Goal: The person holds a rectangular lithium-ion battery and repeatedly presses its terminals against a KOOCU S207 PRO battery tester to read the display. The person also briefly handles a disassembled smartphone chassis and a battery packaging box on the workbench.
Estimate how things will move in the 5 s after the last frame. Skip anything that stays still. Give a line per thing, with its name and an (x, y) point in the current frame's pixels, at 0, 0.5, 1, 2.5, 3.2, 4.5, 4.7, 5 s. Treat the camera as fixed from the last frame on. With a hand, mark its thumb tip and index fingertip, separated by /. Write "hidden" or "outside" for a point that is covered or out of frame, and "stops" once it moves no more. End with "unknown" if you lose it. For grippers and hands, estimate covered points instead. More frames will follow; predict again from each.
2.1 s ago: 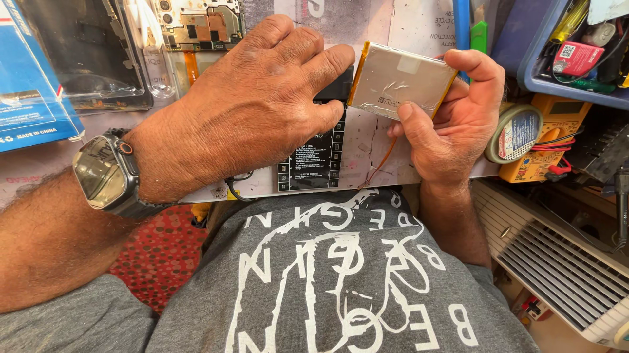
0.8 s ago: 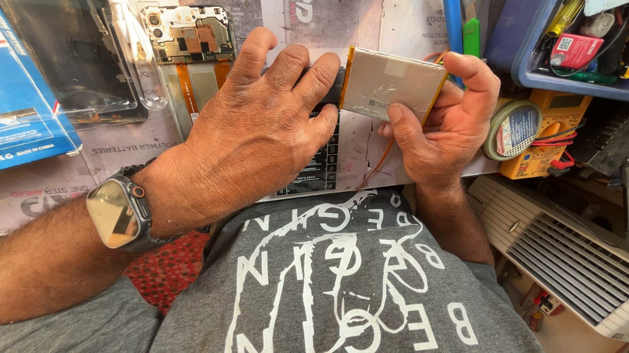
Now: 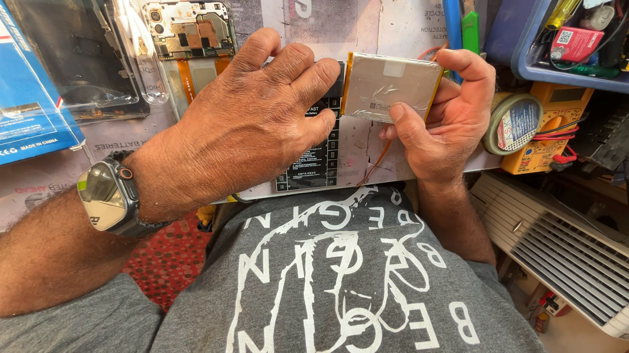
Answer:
silver lithium-ion battery with yellow edges: (391, 89) (384, 88) (382, 87) (388, 94) (386, 95) (387, 104) stops
left hand: (305, 128)/(312, 116) (307, 126)/(318, 112) (308, 133)/(312, 125) (305, 126)/(307, 123) (308, 127)/(326, 124) (301, 134)/(321, 126) stops
right hand: (399, 99)/(448, 57) (392, 102)/(441, 54) (388, 105)/(432, 54) (393, 108)/(437, 63) (390, 108)/(432, 62) (392, 114)/(429, 71) stops

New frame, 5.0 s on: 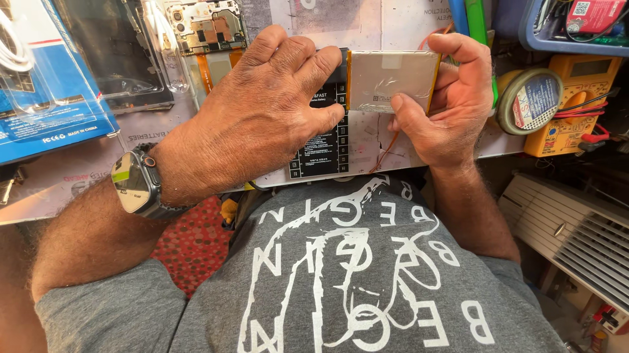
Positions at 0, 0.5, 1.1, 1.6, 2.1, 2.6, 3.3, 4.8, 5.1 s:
silver lithium-ion battery with yellow edges: (392, 82) (394, 81) (392, 80) (394, 82) (392, 81) (392, 81) (398, 106) (392, 100) (392, 99)
left hand: (312, 118)/(328, 109) (310, 119)/(325, 104) (316, 121)/(314, 109) (314, 122)/(313, 113) (314, 123)/(319, 112) (315, 123)/(319, 113) (310, 133)/(316, 123) (315, 134)/(322, 127) (316, 140)/(320, 130)
right hand: (400, 94)/(439, 44) (398, 93)/(440, 46) (399, 95)/(445, 41) (404, 94)/(446, 40) (399, 96)/(444, 44) (400, 95)/(445, 44) (409, 117)/(452, 75) (402, 111)/(444, 64) (402, 111)/(444, 64)

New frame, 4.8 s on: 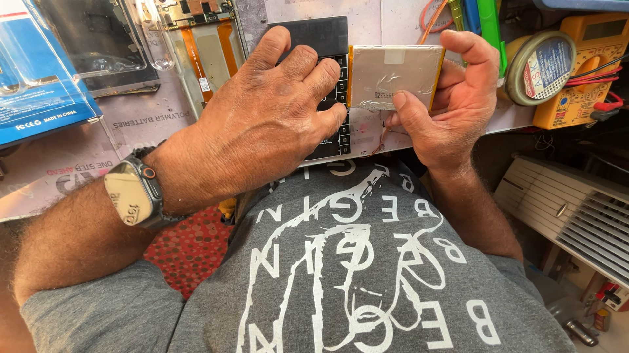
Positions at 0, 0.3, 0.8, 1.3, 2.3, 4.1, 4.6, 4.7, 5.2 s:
silver lithium-ion battery with yellow edges: (394, 78) (393, 77) (391, 79) (387, 82) (392, 48) hidden hidden hidden hidden
left hand: (313, 117)/(320, 109) (315, 123)/(319, 112) (318, 122)/(315, 114) (316, 124)/(314, 114) (296, 79)/(327, 58) unknown
right hand: (404, 90)/(450, 36) (404, 90)/(449, 37) (403, 91)/(449, 34) (398, 97)/(445, 43) (418, 73)/(467, 28) outside outside outside outside

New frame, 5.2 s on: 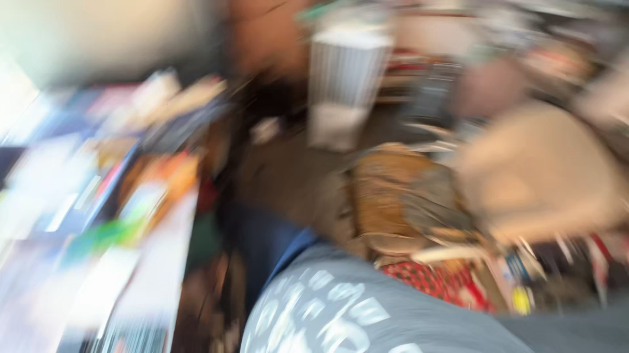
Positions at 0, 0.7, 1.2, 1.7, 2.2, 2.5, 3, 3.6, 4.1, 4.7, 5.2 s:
left hand: (184, 298)/(134, 251) outside outside outside outside outside outside outside outside outside outside

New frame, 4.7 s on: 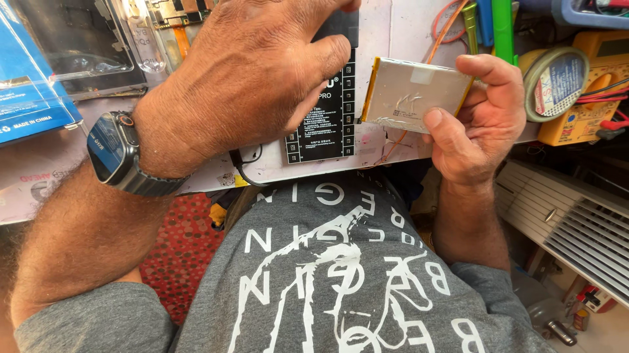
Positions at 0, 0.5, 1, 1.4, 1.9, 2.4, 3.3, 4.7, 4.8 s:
silver lithium-ion battery with yellow edges: (416, 95) (432, 132) (422, 102) (424, 81) (421, 64) (418, 83) (406, 118) (396, 107) (396, 105)
left hand: (315, 78)/(312, 63) (311, 67)/(319, 61) (314, 108)/(317, 101) (312, 103)/(313, 99) (312, 95)/(311, 94) (303, 102)/(303, 90) (280, 42)/(279, 42) (287, 42)/(271, 43) (285, 41)/(273, 42)
right hand: (435, 112)/(468, 66) (447, 120)/(475, 80) (436, 99)/(443, 83) (442, 98)/(451, 83) (443, 94)/(455, 72) (448, 103)/(454, 87) (464, 111)/(473, 93) (455, 114)/(460, 99) (455, 113)/(459, 99)

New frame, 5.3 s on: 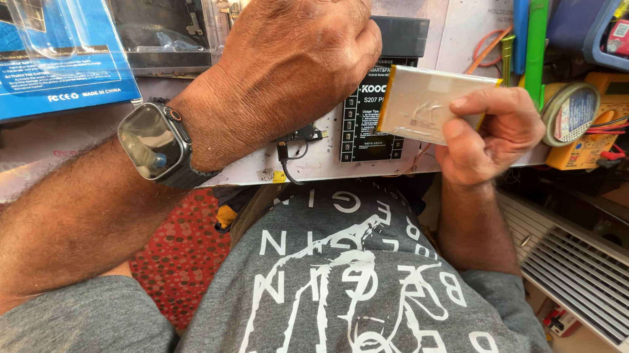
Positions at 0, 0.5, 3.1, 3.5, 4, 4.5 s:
silver lithium-ion battery with yellow edges: (436, 106) (462, 95) (430, 137) (446, 137) (438, 138) (427, 164)
left hand: (351, 50)/(341, 45) outside (267, 50)/(250, 38) (269, 26)/(272, 15) (295, 119)/(236, 72) (308, 149)/(279, 122)
right hand: (464, 122)/(472, 109) (492, 115)/(502, 98) (448, 131)/(452, 125) (461, 129)/(468, 122) (445, 122)/(471, 102) (408, 116)/(427, 81)

